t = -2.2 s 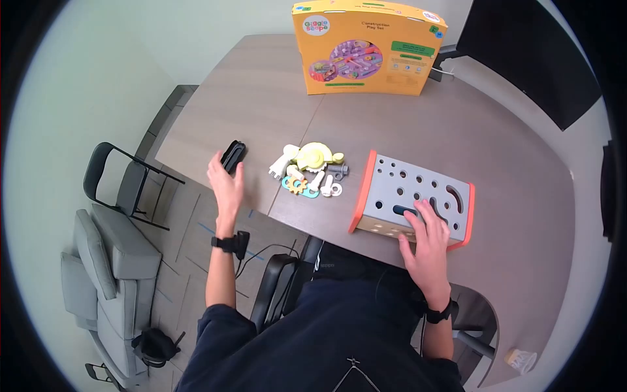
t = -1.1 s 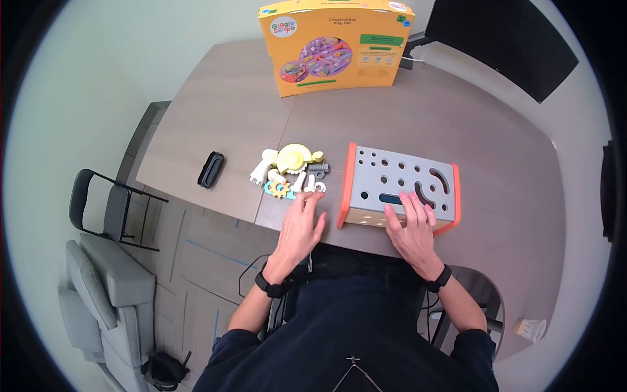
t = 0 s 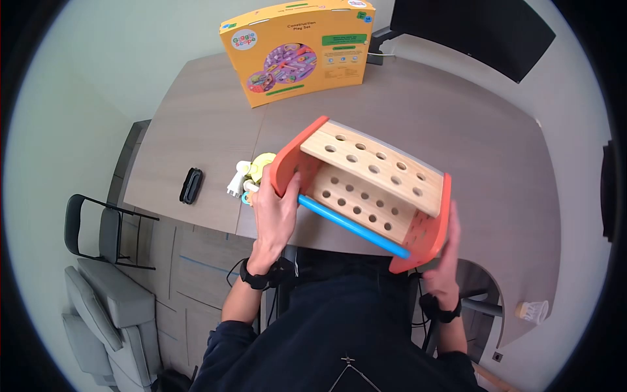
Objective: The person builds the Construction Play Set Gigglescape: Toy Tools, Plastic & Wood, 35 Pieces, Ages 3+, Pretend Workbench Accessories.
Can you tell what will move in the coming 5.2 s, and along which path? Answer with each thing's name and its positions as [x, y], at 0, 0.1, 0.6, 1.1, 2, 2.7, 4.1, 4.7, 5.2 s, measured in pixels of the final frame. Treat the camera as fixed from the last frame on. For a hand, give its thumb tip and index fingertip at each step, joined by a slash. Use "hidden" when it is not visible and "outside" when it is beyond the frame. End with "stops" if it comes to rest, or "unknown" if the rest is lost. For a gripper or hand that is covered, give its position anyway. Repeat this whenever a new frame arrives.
wooden toy toolbox with red ends and blue handle: [364, 191] [374, 200] [378, 196] stops
white toy bolt: [282, 191] [282, 191] [282, 191] [282, 191] [295, 200] [316, 237] [347, 241] [302, 210] [307, 210]
white toy nut: [293, 193] [293, 193] [293, 193] [293, 193] [302, 207] [328, 241] hidden [339, 210] [330, 209]
left hand: [296, 175]/[287, 164] [308, 173]/[300, 164] [329, 170]/[319, 182] [277, 169]/[278, 164] [300, 212]/[298, 209] [313, 255]/[324, 242] [342, 256]/[340, 244] [300, 216]/[299, 203] [305, 212]/[304, 204]
right hand: [427, 271]/[452, 210] [419, 267]/[432, 214] [446, 200]/[426, 192] [453, 197]/[452, 181] [371, 232]/[365, 225] [328, 248]/[331, 239] [344, 244]/[340, 234] [340, 213]/[342, 206] [331, 210]/[333, 202]

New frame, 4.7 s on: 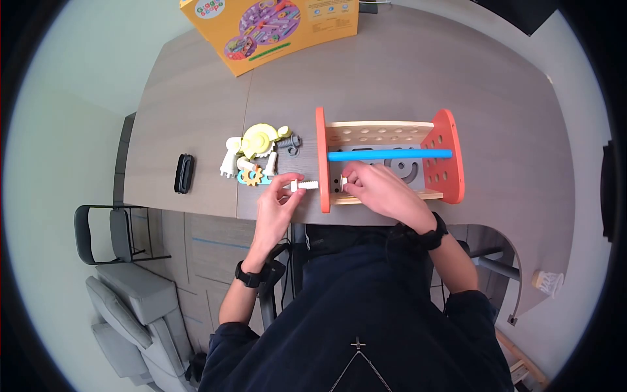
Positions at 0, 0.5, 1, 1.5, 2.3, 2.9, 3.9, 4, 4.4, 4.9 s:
white toy bolt: [304, 185] [309, 184] [315, 184] stops
left hand: [302, 192]/[299, 177] [307, 186]/[305, 176] [306, 178]/[311, 175] [307, 185]/[312, 190] [305, 184]/[308, 182] [308, 188]/[310, 187] [307, 187]/[305, 180] [312, 190]/[309, 182] [310, 186]/[310, 184] [314, 188]/[315, 179]
right hand: [347, 185]/[349, 176] [336, 183]/[338, 172] stops

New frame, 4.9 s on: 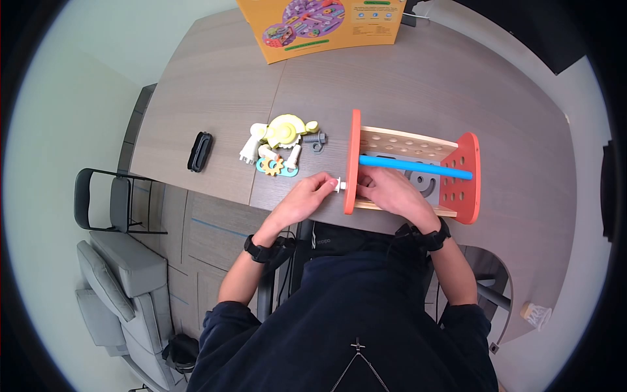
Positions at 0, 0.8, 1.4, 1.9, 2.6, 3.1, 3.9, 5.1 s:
white toy bolt: [340, 184] [340, 185] [340, 185] [339, 185] [340, 185] [341, 184] [342, 184] [339, 114]
left hand: [335, 188]/[336, 179] [335, 190]/[333, 188] [335, 186]/[336, 187] [335, 178]/[335, 177] [339, 186]/[340, 182] [338, 184]/[341, 180] [338, 190]/[336, 182] [339, 172]/[344, 161]
right hand: [357, 188]/[355, 177] [357, 187]/[354, 178] [355, 187]/[356, 178] [353, 188]/[355, 180] [354, 188]/[355, 179] [354, 188]/[355, 180] [355, 188]/[357, 184] [429, 180]/[436, 167]

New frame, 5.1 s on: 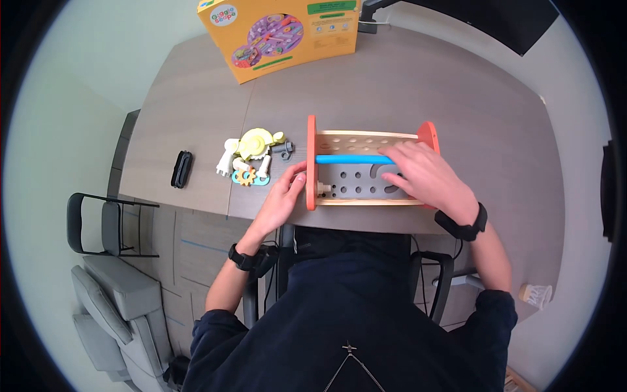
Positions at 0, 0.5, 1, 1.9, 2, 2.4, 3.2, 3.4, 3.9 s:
wooden toy toolbox with red ends and blue handle: [371, 167] [368, 165] [346, 167] [363, 152] [366, 148] [363, 144] stops
left hand: [303, 175]/[309, 165] [287, 191]/[308, 190] [262, 188]/[294, 170] [283, 114]/[301, 112] [288, 109]/[308, 105] [294, 98]/[313, 91] [253, 172]/[253, 162] [257, 182]/[255, 174] [246, 183]/[240, 169]
right hand: [386, 170]/[393, 157] [388, 178]/[395, 169] [387, 200]/[377, 187] [458, 149]/[422, 140] [455, 148]/[421, 140] [435, 156]/[418, 141] [396, 204]/[393, 196] [365, 208]/[362, 202] [340, 216]/[336, 210]

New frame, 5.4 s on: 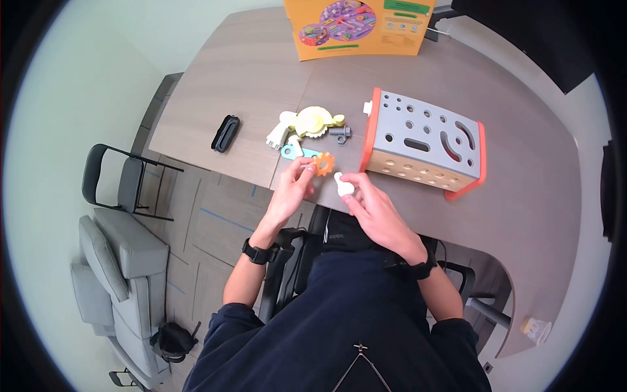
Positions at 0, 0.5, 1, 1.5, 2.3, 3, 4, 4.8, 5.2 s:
orange toy gear: [323, 164] [379, 185] [408, 191] [405, 189] [408, 178] [410, 171] [409, 170] [408, 165] [408, 165]
white toy bolt: [343, 184] [398, 198] [415, 195] [415, 184] [421, 175] [428, 172] [431, 170] [461, 163] [461, 163]
left hand: [312, 168]/[315, 164] [368, 191]/[369, 181] [394, 195]/[397, 184] [393, 202]/[406, 164] [405, 186]/[408, 145] [406, 178]/[406, 146] [405, 178]/[408, 146] [405, 180]/[416, 143] [382, 175]/[364, 123]
right hand: [344, 198]/[343, 180] [392, 214]/[394, 192] [411, 203]/[415, 183] [405, 199]/[409, 185] [408, 188]/[413, 174] [411, 183]/[419, 163] [412, 181]/[420, 168] [430, 189]/[447, 161] [433, 179]/[441, 151]

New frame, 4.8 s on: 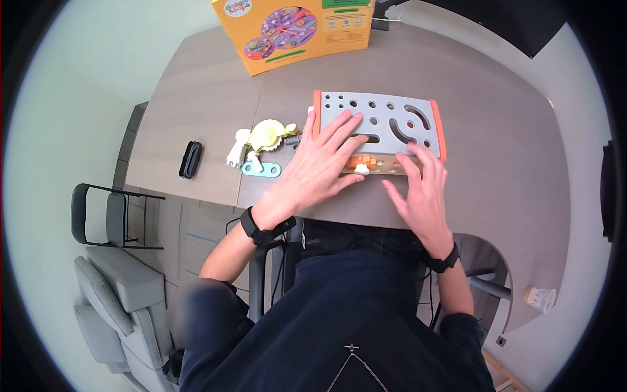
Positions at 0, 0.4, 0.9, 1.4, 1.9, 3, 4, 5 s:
wooden toy toolbox with red ends and blue handle: [378, 133] [375, 129] [402, 121] [373, 167] [367, 186] stops
gray toy bolt: [291, 140] [291, 140] [291, 140] [291, 140] [291, 140] [301, 139] [348, 158] [411, 211]
gray toy nut: [297, 148] [297, 148] [297, 148] [297, 148] [297, 148] hidden [361, 170] hidden
left hand: [359, 178]/[363, 139] [335, 177]/[308, 129] [322, 175]/[310, 141] [335, 224]/[332, 167] [331, 236]/[329, 185] [306, 163]/[300, 154] [340, 195]/[356, 184] [340, 198]/[356, 188]
right hand: [388, 183]/[397, 152] [394, 170]/[393, 142] [421, 154]/[443, 126] [413, 188]/[393, 195] [402, 207]/[390, 222] [414, 200]/[400, 199] [373, 184]/[379, 172] [414, 218]/[416, 212]

